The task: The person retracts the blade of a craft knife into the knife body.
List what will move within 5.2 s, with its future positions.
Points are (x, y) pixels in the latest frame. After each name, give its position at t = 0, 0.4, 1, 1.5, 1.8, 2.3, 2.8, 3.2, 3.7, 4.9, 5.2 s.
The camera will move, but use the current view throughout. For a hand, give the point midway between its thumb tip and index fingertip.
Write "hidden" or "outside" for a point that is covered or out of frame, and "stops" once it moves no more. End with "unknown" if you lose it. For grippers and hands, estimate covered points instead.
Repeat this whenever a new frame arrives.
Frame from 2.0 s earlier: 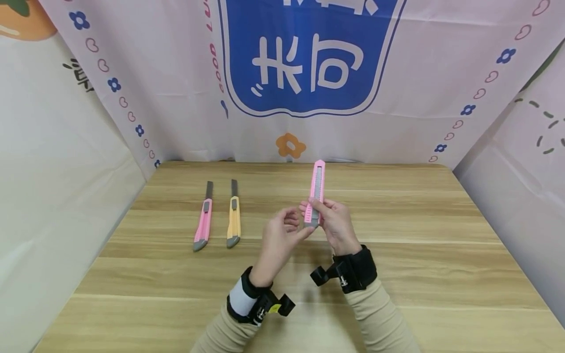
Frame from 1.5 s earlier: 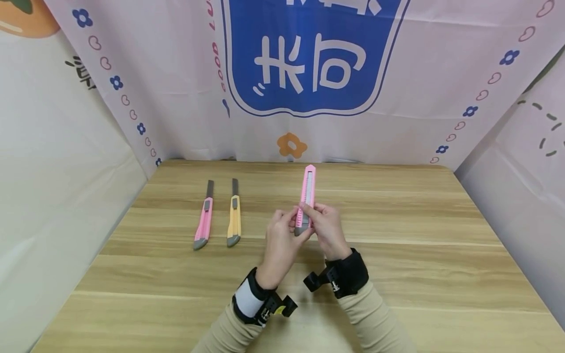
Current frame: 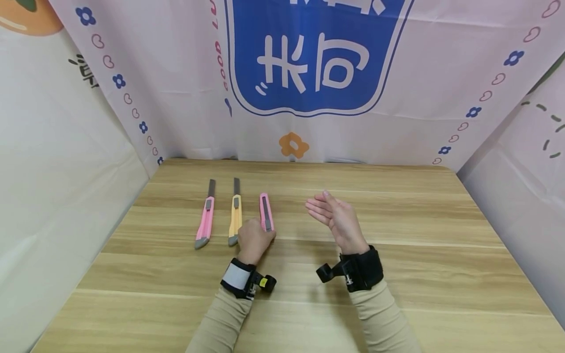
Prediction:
yellow craft knife: (236, 217) (236, 217) (236, 217) (236, 217) (236, 217) (237, 214) (237, 214) (240, 208) (256, 203) (311, 212) (315, 213)
left hand: (262, 234) (260, 234) (261, 235) (252, 221) (235, 220) (234, 230) (235, 229) (238, 226) (253, 220) (298, 229) (303, 230)

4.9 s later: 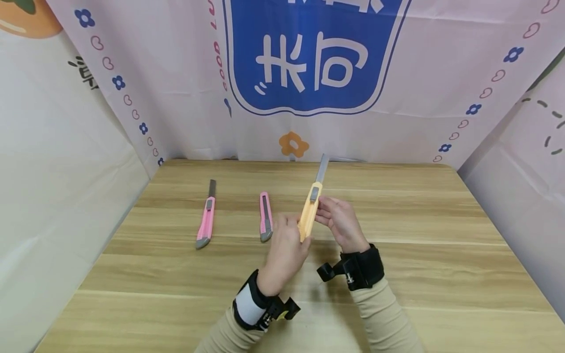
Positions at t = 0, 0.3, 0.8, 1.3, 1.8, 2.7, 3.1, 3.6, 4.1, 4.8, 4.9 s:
yellow craft knife: (310, 211) (314, 212) (320, 212) (321, 214) (323, 213) (326, 216) stops
left hand: (298, 228) (303, 229) (314, 238) (313, 245) (314, 246) (315, 249) stops

